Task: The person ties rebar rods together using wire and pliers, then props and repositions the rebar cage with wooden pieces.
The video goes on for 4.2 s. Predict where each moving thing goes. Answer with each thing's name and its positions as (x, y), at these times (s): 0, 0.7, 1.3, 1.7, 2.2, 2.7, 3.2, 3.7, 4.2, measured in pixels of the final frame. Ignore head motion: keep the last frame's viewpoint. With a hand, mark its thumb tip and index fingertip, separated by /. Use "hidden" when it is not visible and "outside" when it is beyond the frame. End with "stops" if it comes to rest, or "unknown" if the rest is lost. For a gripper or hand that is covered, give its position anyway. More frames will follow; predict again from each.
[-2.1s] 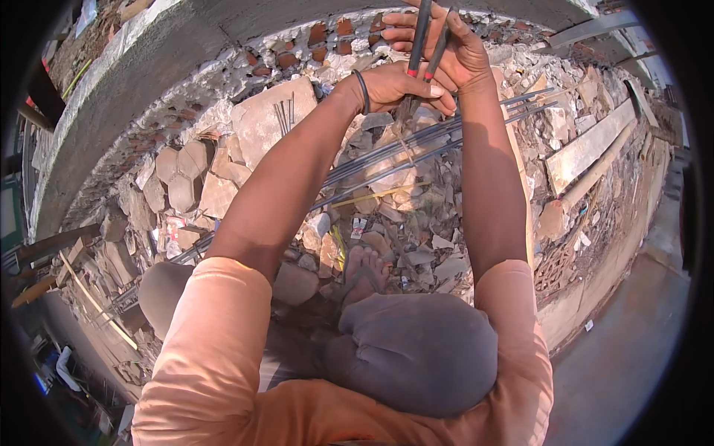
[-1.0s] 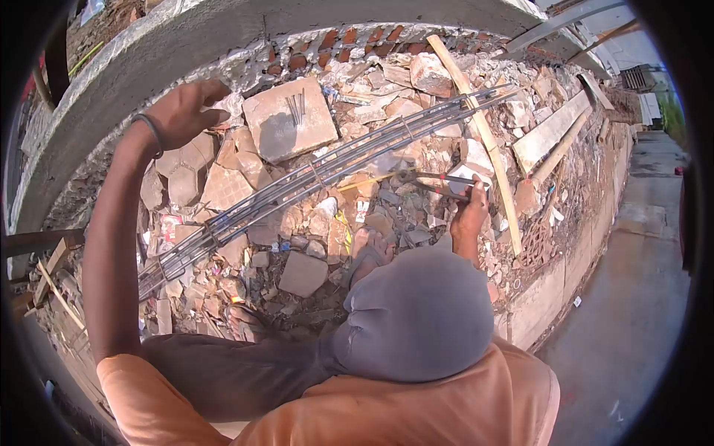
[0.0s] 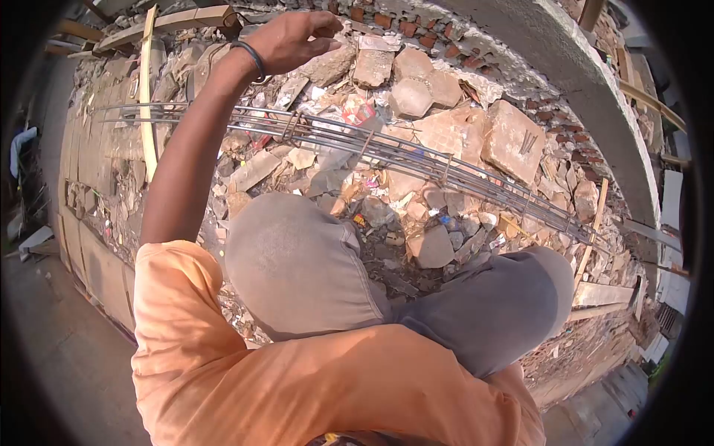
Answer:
long steel rebar cage: (407, 158) (390, 153) (304, 129) (322, 133) (373, 147) (434, 165) (524, 204) (504, 184) (504, 191)
left hand: (336, 46)/(336, 32) (290, 148)/(290, 145) (253, 138)/(248, 134) (245, 138)/(242, 136) (241, 135)/(239, 135) (386, 204)/(384, 204) (517, 134)/(507, 135) (487, 177)/(484, 176) (484, 179)/(481, 176)
right hand: (480, 256)/(479, 257) (547, 207)/(547, 206) (294, 136)/(300, 113) (318, 152)/(318, 116) (339, 137)/(334, 101) (538, 218)/(539, 216) (537, 236)/(533, 232) (508, 191)/(510, 187) (524, 206)/(522, 200)

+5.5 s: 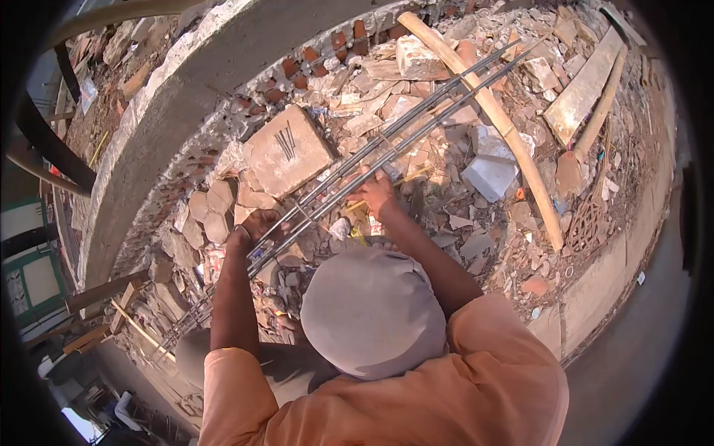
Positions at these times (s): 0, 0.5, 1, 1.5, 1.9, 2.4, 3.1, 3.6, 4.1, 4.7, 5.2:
thin tie wire: hidden hidden hidden hidden hidden hidden hidden (603, 165) (603, 165) (613, 144) (354, 153)
left hand: (287, 227)/(281, 231) (288, 228)/(282, 230) (291, 227)/(286, 227) (282, 231)/(285, 226) (257, 220)/(257, 216) (142, 298)/(140, 297) (165, 227)/(167, 232) (166, 242)/(163, 248) (140, 264)/(142, 269) (147, 233)/(148, 234) (195, 237)/(222, 202)
right hand: (364, 168)/(359, 170) (365, 169)/(361, 170) (368, 164)/(365, 168) (365, 203)/(364, 203) (319, 176)/(322, 178) (267, 183)/(271, 177) (406, 203)/(407, 201) (494, 241)/(499, 234) (552, 171)/(555, 172) (614, 148)/(611, 153) (537, 212)/(521, 204)

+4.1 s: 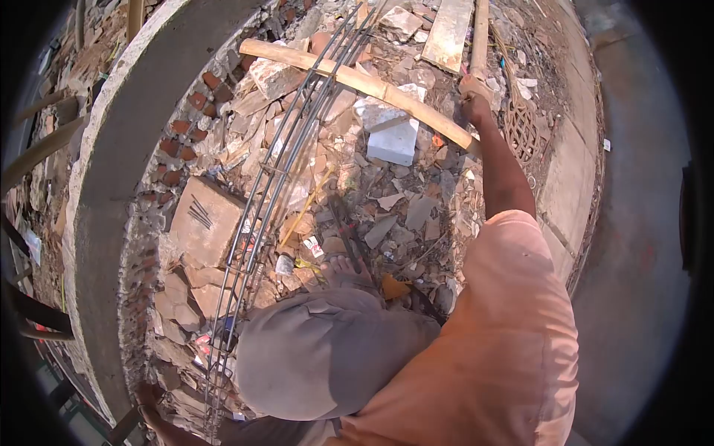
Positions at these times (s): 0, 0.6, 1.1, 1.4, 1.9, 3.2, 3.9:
thin tie wire: (504, 65) (501, 41) (185, 208) (132, 312) (136, 295) (132, 387) (168, 308)
left hand: (145, 379)/(148, 383) (132, 349)/(134, 349) (134, 333)/(143, 296) (109, 365)/(110, 339) (115, 346)/(116, 328) (117, 392)/(105, 382) (140, 390)/(134, 388)
right hand: (458, 102)/(462, 101) (498, 41)/(499, 49) (151, 205)/(166, 201) (131, 334)/(133, 326) (137, 313)/(127, 287) (142, 395)/(140, 378) (147, 388)/(165, 374)

